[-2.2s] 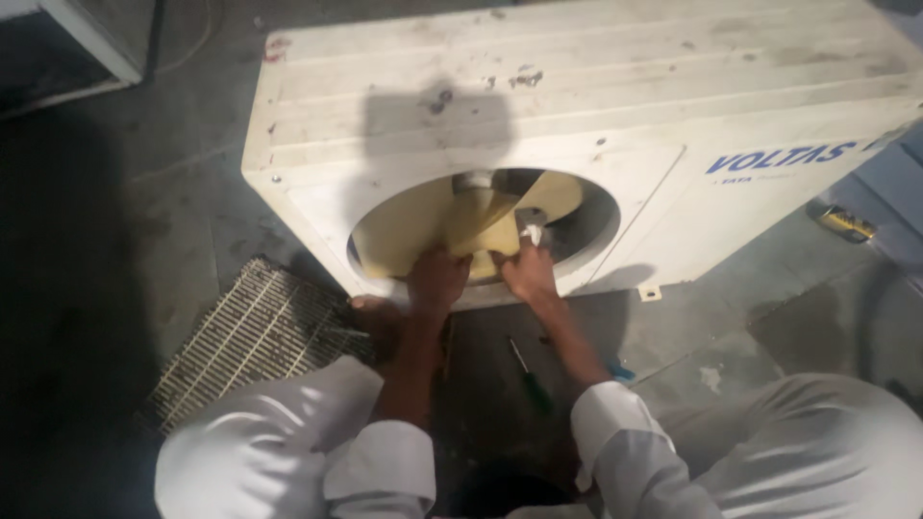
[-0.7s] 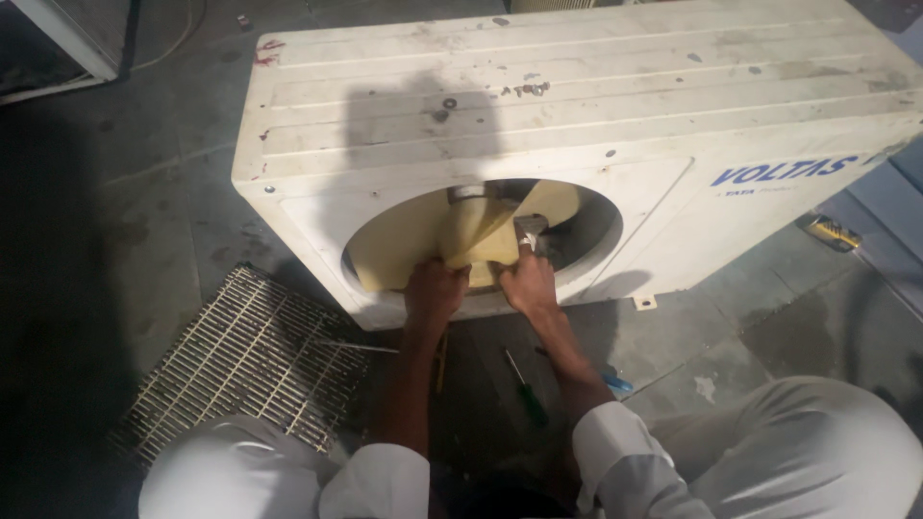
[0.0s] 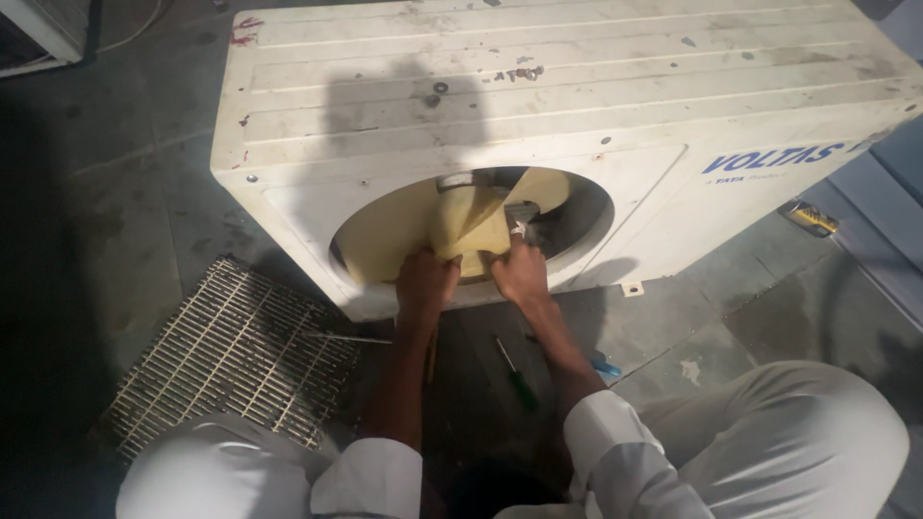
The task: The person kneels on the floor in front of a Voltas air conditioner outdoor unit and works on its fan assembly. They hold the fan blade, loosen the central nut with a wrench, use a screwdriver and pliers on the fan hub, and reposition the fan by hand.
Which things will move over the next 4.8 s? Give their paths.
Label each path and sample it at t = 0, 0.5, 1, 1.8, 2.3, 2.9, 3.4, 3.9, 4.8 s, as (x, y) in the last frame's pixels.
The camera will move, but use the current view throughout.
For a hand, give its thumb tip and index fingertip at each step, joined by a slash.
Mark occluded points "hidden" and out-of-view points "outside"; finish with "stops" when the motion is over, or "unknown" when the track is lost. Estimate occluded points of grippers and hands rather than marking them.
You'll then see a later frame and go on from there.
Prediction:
left hand: (460, 258)/(435, 261) (460, 260)/(436, 265) (460, 260)/(435, 260) (461, 258)/(438, 260) (460, 257)/(435, 256) (460, 259)/(434, 260) (469, 295)/(445, 290) (461, 290)/(443, 278) (521, 348)/(490, 342)
right hand: (490, 253)/(509, 232) (487, 253)/(508, 237) (490, 254)/(509, 238) (491, 253)/(509, 235) (489, 253)/(509, 241) (489, 253)/(507, 240) (470, 260)/(449, 269) (458, 260)/(440, 266) (456, 281)/(465, 244)

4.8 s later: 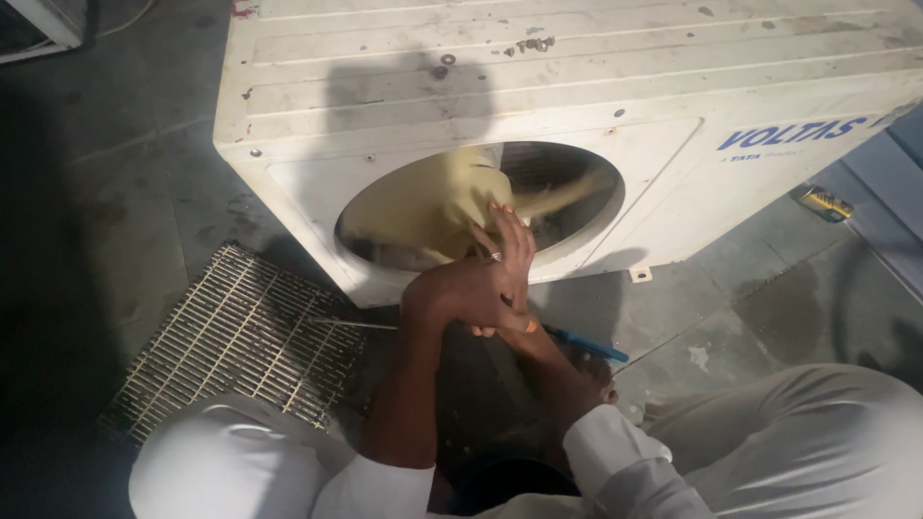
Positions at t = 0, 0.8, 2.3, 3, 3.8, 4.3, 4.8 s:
left hand: (530, 329)/(498, 324) (526, 325)/(494, 321) (521, 321)/(495, 310) (520, 308)/(501, 285) (454, 264)/(416, 239) (465, 269)/(429, 209) (486, 257)/(463, 205)
right hand: (463, 264)/(472, 226) (461, 262)/(471, 221) (451, 275)/(467, 225) (458, 258)/(463, 226) (494, 244)/(521, 209) (489, 253)/(528, 219) (489, 259)/(523, 220)

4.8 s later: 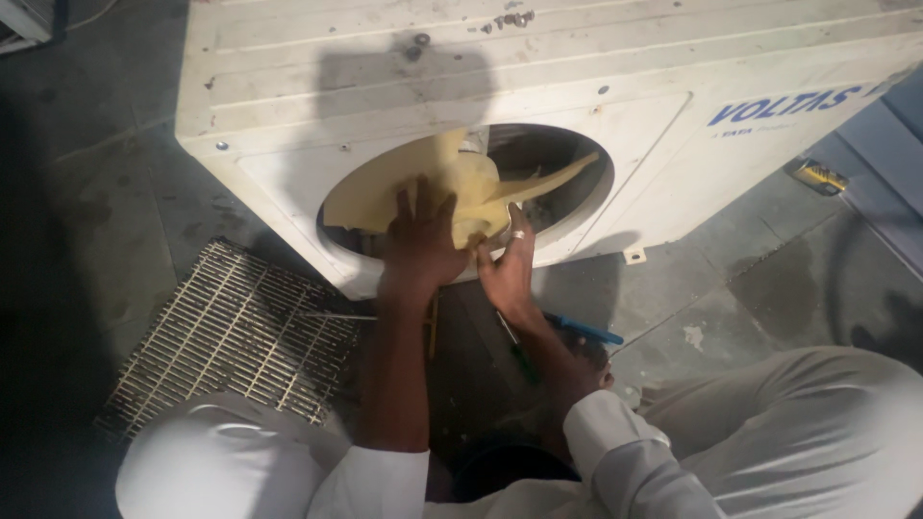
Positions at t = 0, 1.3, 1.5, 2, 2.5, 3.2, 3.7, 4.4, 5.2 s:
green-handled screwdriver: (516, 347) (505, 332) (507, 320) (530, 267) (554, 214) (498, 181) stops
left hand: (477, 243)/(452, 191) (488, 247)/(475, 197) (485, 250)/(473, 198) (463, 227)/(469, 196) (475, 235)/(470, 198) (473, 244)/(466, 197) stops
right hand: (481, 245)/(514, 204) (494, 330)/(504, 328) (496, 304)/(498, 304) (541, 290)/(515, 270) (566, 231)/(555, 207) (496, 196)/(511, 187) (499, 190)/(506, 197) (503, 197)/(500, 188) (503, 193)/(502, 187)

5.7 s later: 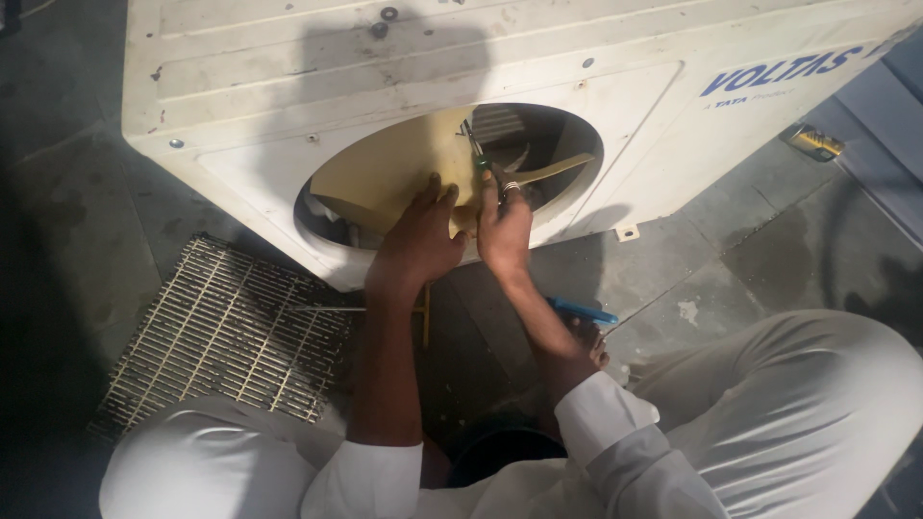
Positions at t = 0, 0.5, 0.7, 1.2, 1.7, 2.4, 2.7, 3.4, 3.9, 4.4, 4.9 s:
green-handled screwdriver: (482, 160) (482, 160) (483, 160) (482, 161) (482, 162) (477, 160) (480, 162) (479, 177) stops
blue-handled pliers: (568, 307) (568, 307) (568, 307) (568, 307) (568, 307) (568, 307) (568, 307) (568, 307) (568, 307) (557, 306) (516, 294)
left hand: (465, 237)/(451, 186) (464, 238)/(450, 186) (464, 236)/(451, 186) (464, 236)/(451, 186) (469, 230)/(456, 187) (456, 230)/(453, 187) (473, 188)/(477, 158) (475, 209)/(492, 160) (484, 205)/(494, 164) (484, 196)/(495, 161) (482, 195)/(494, 161)
right hand: (490, 177)/(489, 173) (491, 178)/(490, 173) (490, 177)/(487, 179) (491, 178)/(487, 174) (497, 174)/(483, 183) (478, 170)/(471, 185) (481, 175)/(484, 183) (459, 187)/(491, 177) (562, 270)/(564, 263) (567, 309)/(573, 300) (551, 303)/(549, 291)

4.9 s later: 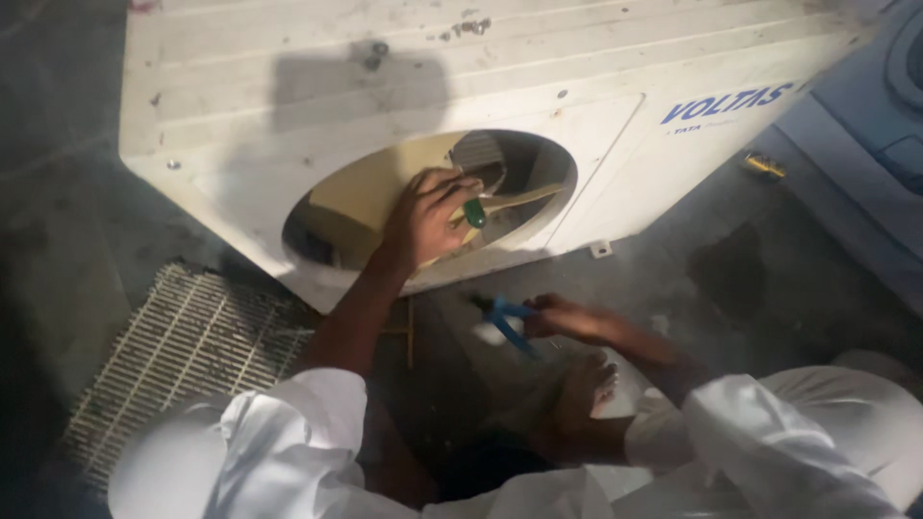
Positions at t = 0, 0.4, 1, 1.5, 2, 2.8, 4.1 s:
blue-handled pliers: (502, 313) (515, 275) (497, 254) (488, 248) (503, 243) (507, 252) (513, 240)
right hand: (533, 321)/(530, 311) (551, 319)/(539, 317) (537, 293)/(487, 282) (541, 280)/(485, 268) (546, 270)/(502, 273) (538, 279)/(493, 275) (484, 305)/(525, 254)

